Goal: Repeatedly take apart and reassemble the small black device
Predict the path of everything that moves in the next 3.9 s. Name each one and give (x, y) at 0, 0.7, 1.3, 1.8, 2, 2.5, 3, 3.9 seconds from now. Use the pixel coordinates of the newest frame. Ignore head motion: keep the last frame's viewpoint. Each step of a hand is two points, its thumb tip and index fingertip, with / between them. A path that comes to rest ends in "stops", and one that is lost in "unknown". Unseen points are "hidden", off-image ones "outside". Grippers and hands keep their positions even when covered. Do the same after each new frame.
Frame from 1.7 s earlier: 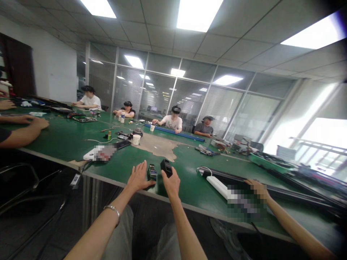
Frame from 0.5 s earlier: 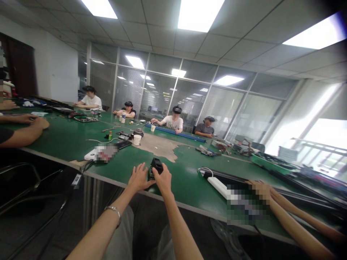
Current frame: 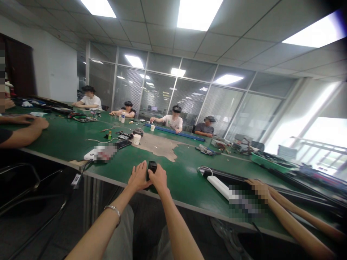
small black device cover: (152, 168) (154, 165) (166, 173) (165, 169) (157, 166) (152, 169) (153, 170) (166, 174)
left hand: (151, 179)/(146, 162) (151, 180)/(146, 161) (155, 181)/(149, 171) (154, 180)/(151, 171) (153, 180)/(150, 171) (151, 180)/(148, 167) (148, 177)/(146, 164) (156, 182)/(150, 172)
right hand: (151, 170)/(155, 167) (152, 169)/(158, 163) (164, 176)/(171, 170) (163, 172)/(169, 168) (157, 169)/(162, 164) (150, 172)/(154, 168) (150, 175)/(156, 168) (164, 179)/(174, 172)

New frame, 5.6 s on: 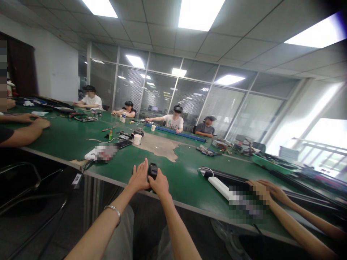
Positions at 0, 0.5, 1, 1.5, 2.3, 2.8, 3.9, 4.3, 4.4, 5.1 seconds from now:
small black device cover: (153, 171) (163, 163) (166, 174) (158, 167) (154, 170) (167, 168) (157, 167) (153, 170) (153, 170) (169, 171)
left hand: (149, 180)/(147, 159) (155, 183)/(150, 166) (156, 182)/(152, 172) (155, 181)/(151, 172) (149, 180)/(148, 160) (155, 183)/(148, 161) (153, 180)/(147, 159) (148, 179)/(147, 159) (148, 179)/(147, 159) (156, 182)/(147, 159)
right hand: (151, 176)/(156, 171) (161, 167)/(168, 163) (164, 177)/(172, 172) (156, 170)/(162, 165) (151, 175)/(157, 168) (165, 170)/(172, 166) (155, 170)/(162, 164) (150, 175)/(156, 167) (151, 176)/(156, 168) (166, 175)/(175, 168)

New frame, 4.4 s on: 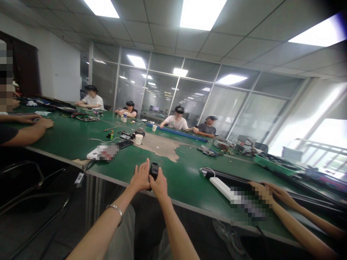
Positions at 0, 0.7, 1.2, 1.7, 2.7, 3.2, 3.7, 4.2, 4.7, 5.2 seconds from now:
small black device cover: (155, 170) (170, 172) (169, 175) (161, 167) (154, 170) (168, 174) (158, 166) (153, 169) (158, 164) (165, 173)
left hand: (149, 179)/(148, 160) (157, 182)/(148, 160) (157, 182)/(147, 160) (156, 181)/(147, 159) (151, 180)/(147, 159) (156, 182)/(148, 159) (155, 181)/(148, 159) (151, 180)/(147, 159) (155, 181)/(147, 159) (156, 182)/(148, 159)
right hand: (152, 177)/(157, 168) (168, 175)/(176, 169) (166, 180)/(175, 173) (160, 171)/(167, 165) (152, 173)/(157, 166) (166, 179)/(173, 171) (157, 171)/(164, 163) (152, 174)/(155, 169) (157, 169)/(163, 162) (164, 177)/(170, 171)

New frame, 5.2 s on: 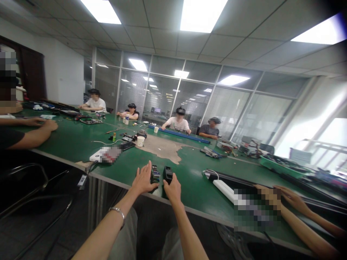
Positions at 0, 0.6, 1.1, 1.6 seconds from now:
small black device cover: (168, 175) (156, 169) (155, 172) (169, 168)
left hand: (158, 185)/(150, 161) (156, 183)/(150, 161) (151, 182)/(149, 161) (158, 185)/(150, 161)
right hand: (166, 180)/(172, 173) (155, 174)/(160, 165) (153, 179)/(156, 170) (166, 172)/(174, 166)

